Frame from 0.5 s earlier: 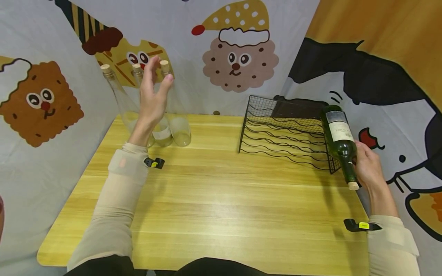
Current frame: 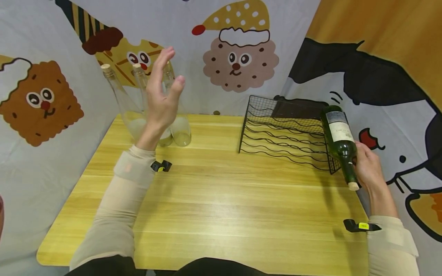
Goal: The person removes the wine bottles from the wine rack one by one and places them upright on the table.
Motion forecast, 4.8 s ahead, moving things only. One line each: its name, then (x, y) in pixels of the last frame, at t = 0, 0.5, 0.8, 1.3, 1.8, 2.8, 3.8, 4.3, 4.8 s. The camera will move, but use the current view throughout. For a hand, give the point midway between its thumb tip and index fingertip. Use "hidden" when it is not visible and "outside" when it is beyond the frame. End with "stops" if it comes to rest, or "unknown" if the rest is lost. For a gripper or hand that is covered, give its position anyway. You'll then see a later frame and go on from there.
left hand: (178, 63) (216, 84) (228, 93) (242, 106) (245, 114) (246, 119) stops

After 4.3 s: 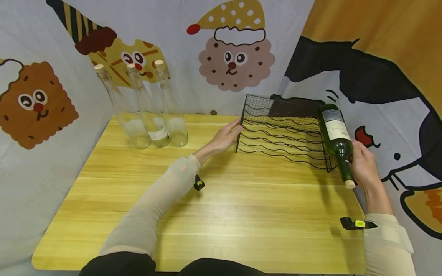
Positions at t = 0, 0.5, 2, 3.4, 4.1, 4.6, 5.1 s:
right hand: (350, 140) (353, 140) (359, 146) (352, 171) (351, 168) (344, 164) (346, 162)

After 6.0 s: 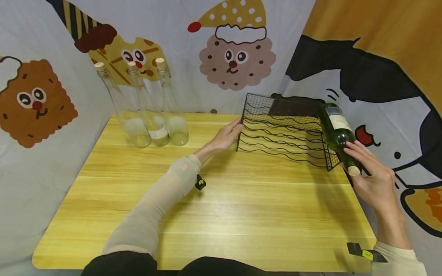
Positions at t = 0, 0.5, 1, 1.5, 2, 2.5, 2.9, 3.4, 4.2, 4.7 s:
green wine bottle with label and cork: (338, 130) (339, 129) (339, 128) (338, 128) (338, 127) (339, 124) (339, 121) (338, 118) (335, 120) (320, 130)
right hand: (348, 155) (351, 152) (350, 148) (346, 143) (346, 138) (349, 128) (351, 120) (354, 112) (357, 112) (348, 122)

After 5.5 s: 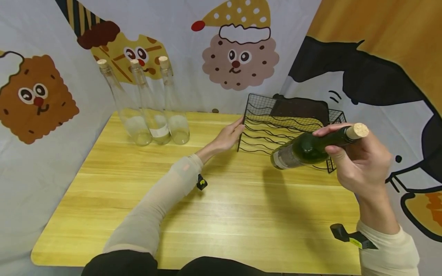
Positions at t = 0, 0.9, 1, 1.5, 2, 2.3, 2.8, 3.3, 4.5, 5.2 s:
green wine bottle with label and cork: (304, 150) (269, 160) (267, 161) (265, 166) stops
right hand: (327, 137) (282, 138) (280, 138) (278, 139) (276, 140) (275, 141) (275, 142) (276, 142) (329, 123) (358, 126)

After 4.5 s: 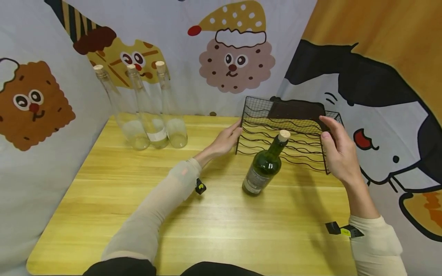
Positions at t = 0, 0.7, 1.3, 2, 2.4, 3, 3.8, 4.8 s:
left hand: (242, 122) (242, 122) (242, 122) (243, 122) (240, 117) (249, 113) (270, 128) (280, 141)
right hand: (325, 124) (354, 127) (355, 135) (351, 138) stops

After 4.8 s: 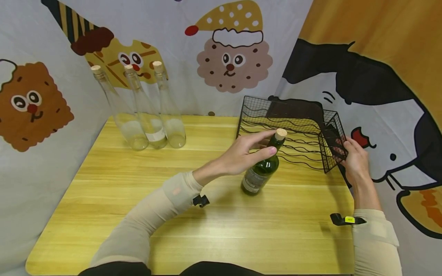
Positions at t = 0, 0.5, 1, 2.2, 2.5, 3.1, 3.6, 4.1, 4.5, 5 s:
green wine bottle with label and cork: (260, 169) (260, 169) (259, 169) (212, 136) (203, 128) (194, 119) stops
left hand: (277, 140) (278, 140) (278, 141) (219, 102) (208, 92) (197, 81) (196, 82) (194, 82) (192, 81) (188, 86)

